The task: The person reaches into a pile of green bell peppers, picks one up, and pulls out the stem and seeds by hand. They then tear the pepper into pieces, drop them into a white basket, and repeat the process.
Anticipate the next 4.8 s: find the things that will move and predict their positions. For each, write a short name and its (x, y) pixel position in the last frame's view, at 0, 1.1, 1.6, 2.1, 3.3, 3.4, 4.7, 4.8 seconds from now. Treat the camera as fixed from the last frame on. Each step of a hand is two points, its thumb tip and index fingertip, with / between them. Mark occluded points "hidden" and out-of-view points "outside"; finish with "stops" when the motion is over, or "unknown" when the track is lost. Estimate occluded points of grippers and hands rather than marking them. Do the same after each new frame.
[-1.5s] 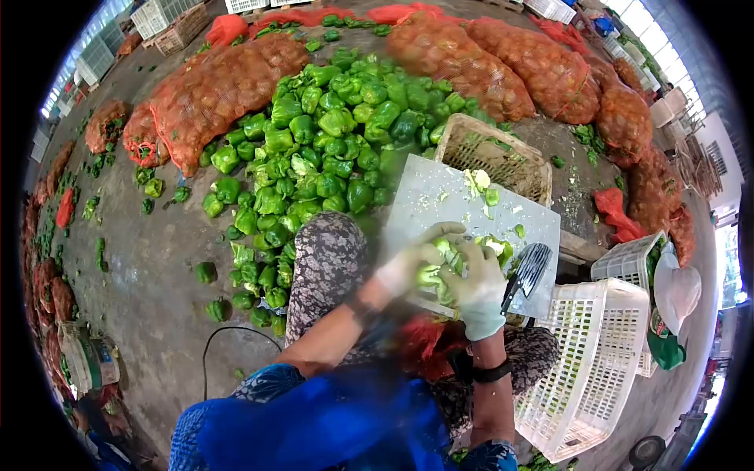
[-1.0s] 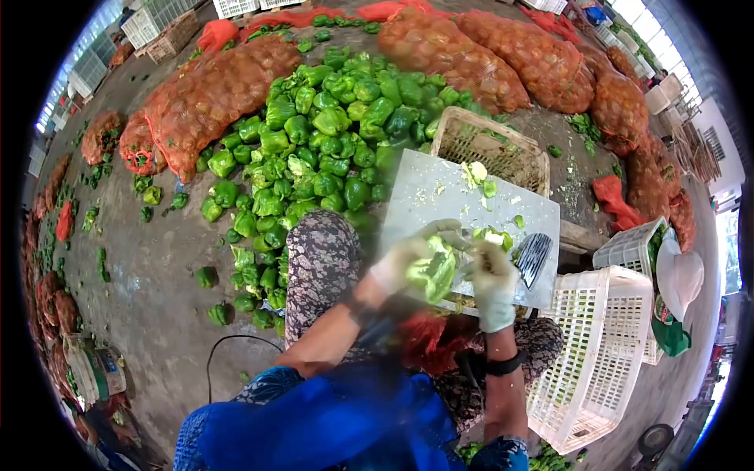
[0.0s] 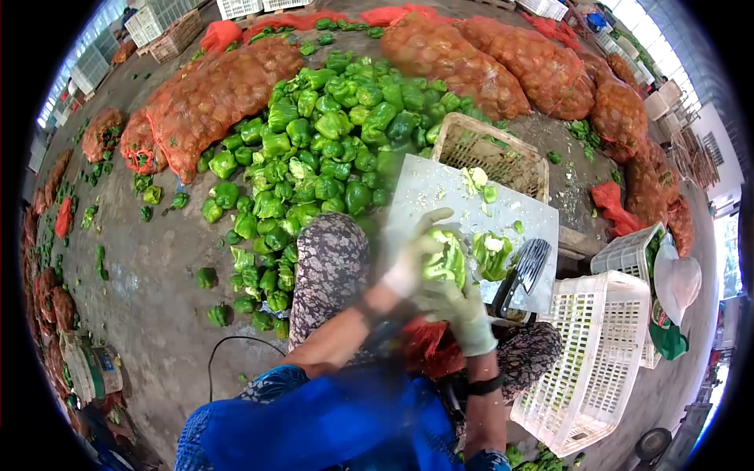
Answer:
green pepper half: (445, 260) (493, 253) (503, 281) (478, 282) hidden hidden hidden hidden
green pepper half: (491, 254) (491, 254) (491, 254) (491, 254) (491, 254) (494, 254) (474, 275) (474, 279)
left hand: (439, 245)/(451, 214) (438, 222)/(455, 226) (480, 289)/(488, 275) (469, 302)/(467, 302) (449, 253)/(451, 238) (448, 251)/(448, 241) (469, 260)/(480, 259) (468, 266)/(474, 264)
right hand: (445, 283)/(444, 265) (484, 268)/(506, 240) (489, 302)/(499, 265) (482, 303)/(488, 278) (546, 279)/(564, 251) (506, 263)/(521, 226) (461, 292)/(481, 252) (459, 298)/(480, 258)

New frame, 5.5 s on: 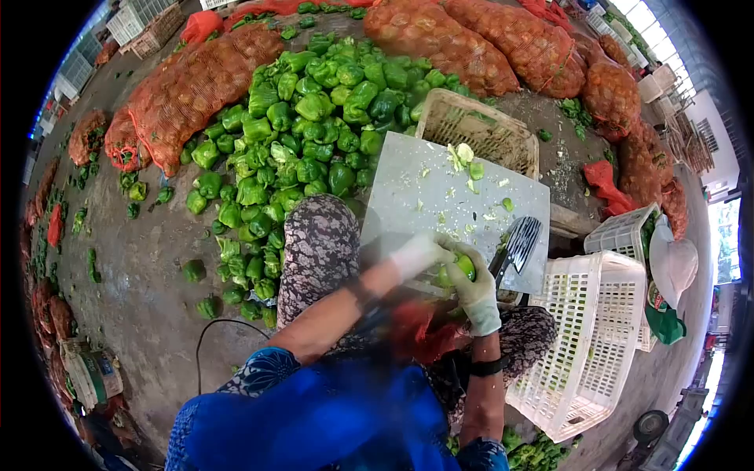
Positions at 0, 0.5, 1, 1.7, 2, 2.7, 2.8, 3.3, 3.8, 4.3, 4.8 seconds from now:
green pepper half: (459, 270) (524, 262) (485, 265) (498, 296) (508, 298) (628, 337) (615, 346) hidden hidden hidden hidden
left hand: (450, 259)/(455, 253) (448, 215)/(451, 220) (448, 225)/(460, 226) (475, 295)/(480, 289) (450, 253)/(452, 230) (349, 190)/(370, 189) (243, 154)/(261, 144) (288, 245)/(285, 240) (305, 244)/(292, 227) (273, 187)/(250, 185) (292, 211)/(292, 189)
right hand: (450, 266)/(458, 247) (515, 256)/(527, 237) (517, 250)/(502, 230) (527, 278)/(503, 250) (536, 282)/(513, 251) (628, 315)/(642, 319) (629, 327)/(647, 332) (576, 276)/(583, 271) (525, 258)/(535, 256) (483, 250)/(489, 243) (478, 254)/(483, 248)

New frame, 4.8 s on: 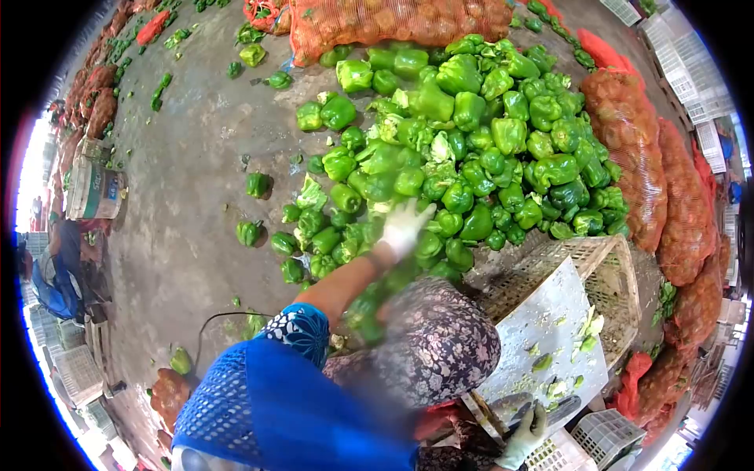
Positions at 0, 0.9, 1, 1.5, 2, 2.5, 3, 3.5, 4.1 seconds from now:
small green pepper piece: hidden (580, 343) (566, 414) (550, 444) (534, 429) (546, 433) (537, 439) (518, 450) (546, 461)
green bell pepper: hidden hidden hidden (538, 380) (532, 390) (525, 400) hidden hidden (531, 408)
left hand: (413, 227)/(431, 206) (551, 345)/(594, 319) (548, 408)/(586, 393) (524, 403)/(550, 360) (537, 426)/(551, 408) (563, 384)/(566, 378) (547, 431)/(550, 425) (538, 435)/(545, 424) (547, 401)/(551, 390)
right hand: (531, 411)/(537, 405) (550, 401)/(566, 380) (564, 415)/(570, 402) (546, 455)/(551, 450) (538, 431)/(539, 429) (544, 443)/(546, 441) (520, 448)/(527, 455) (516, 445)/(524, 450) outside/(543, 466)

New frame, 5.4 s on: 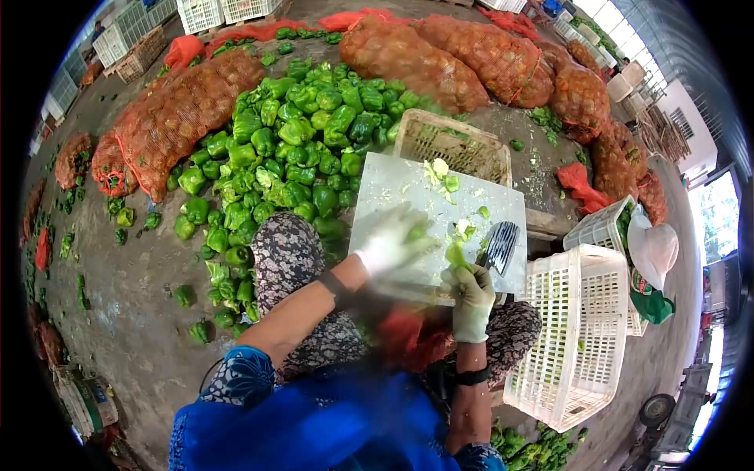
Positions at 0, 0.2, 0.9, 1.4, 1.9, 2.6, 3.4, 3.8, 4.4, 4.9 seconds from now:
black-handled cleaver: (498, 248) (498, 248) (498, 248) (499, 245) (447, 232) (422, 227) (421, 217) (429, 222) (459, 212) (415, 213)
small green pepper piece: (457, 256) (438, 259) hidden hidden hidden hidden hidden hidden hidden hidden
green bell pepper: (415, 233) (416, 241) (414, 238) (420, 234) (422, 232) (428, 233) (431, 222) (439, 222) (465, 217) (465, 217)
left hand: (430, 247)/(423, 213) (427, 249)/(428, 226) (420, 263)/(415, 214) (417, 257)/(409, 215) (420, 248)/(411, 219) (411, 246)/(409, 226) (414, 237)/(418, 205) (416, 233)/(413, 200) (231, 167)/(229, 181) (249, 192)/(240, 176)
right hand: (462, 270)/(464, 267) (440, 269)/(443, 266) (489, 283)/(505, 267) (482, 262)/(497, 251) (449, 273)/(462, 266) (424, 256)/(441, 253) (422, 241)/(436, 233) (429, 250)/(442, 236) (457, 238)/(468, 233) (413, 253)/(425, 241)

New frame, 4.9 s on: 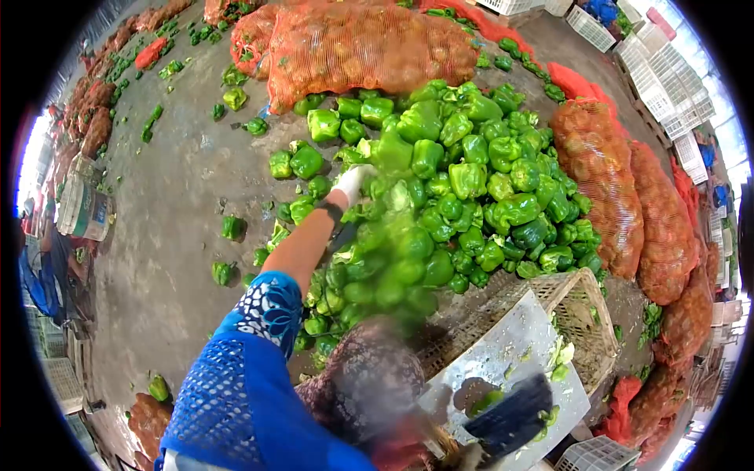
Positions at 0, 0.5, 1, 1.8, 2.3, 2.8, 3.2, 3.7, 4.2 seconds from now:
black-handled cleaver: (509, 420) (503, 403) (531, 413) (516, 389) (523, 379) (517, 382) (518, 381) (518, 381) (530, 395)
green bell pepper: hidden (488, 295) (509, 372) (514, 376) (507, 383) (485, 370) stops
large green bell pepper: hidden hidden hidden hidden hidden hidden hidden (380, 173) (501, 374)
left hand: (372, 199)/(375, 173) (474, 285)/(493, 259) (489, 375)/(522, 356) (488, 374)/(514, 357) (481, 384)/(520, 363) (401, 157)/(403, 125) (381, 159)/(388, 142) (384, 180)/(379, 178) (530, 384)/(508, 372)
right hand: (473, 444)/(491, 432) (480, 427)/(492, 423) (498, 432)/(506, 429) (488, 412)/(503, 414) (494, 400)/(509, 400) (494, 403)/(514, 405) (495, 402)/(515, 404) (497, 402)/(514, 403) (504, 414)/(519, 411)

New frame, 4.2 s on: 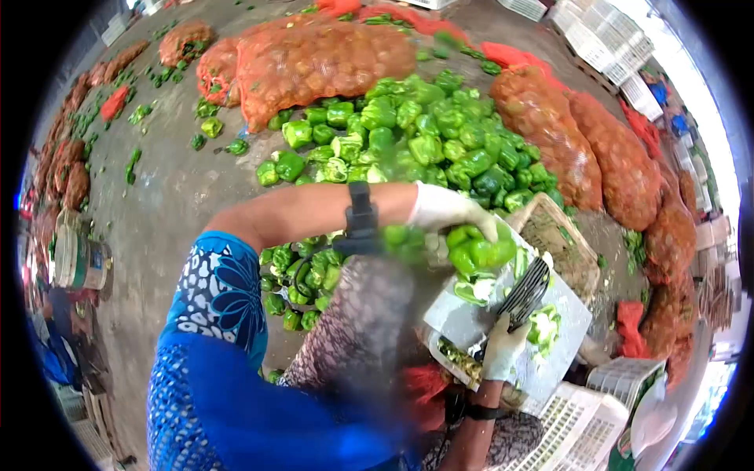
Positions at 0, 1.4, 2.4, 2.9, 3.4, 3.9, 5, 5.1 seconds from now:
black-handled cleaver: (523, 296) (485, 324) (494, 334) (493, 333) (515, 340) (532, 333) (497, 349) (488, 345)
large green bell pepper: (479, 248) (499, 329) (503, 318) stops
green bell pepper: hidden hidden hidden (426, 245) (482, 302) (491, 328) (470, 321) (471, 331)
left hand: (498, 236)/(485, 248) (477, 322)/(480, 309) (413, 262)/(416, 256) (431, 248)/(426, 240) (482, 304)/(490, 276) (485, 333)/(498, 312) (467, 334)/(470, 308) (466, 340)/(472, 314)
right hand: (506, 315)/(520, 314) (477, 354)/(490, 352) (474, 357)/(487, 356) (478, 354)/(490, 352) (506, 353)/(506, 356) (511, 353)/(516, 349) (487, 380)/(503, 379) (480, 375)/(496, 371)

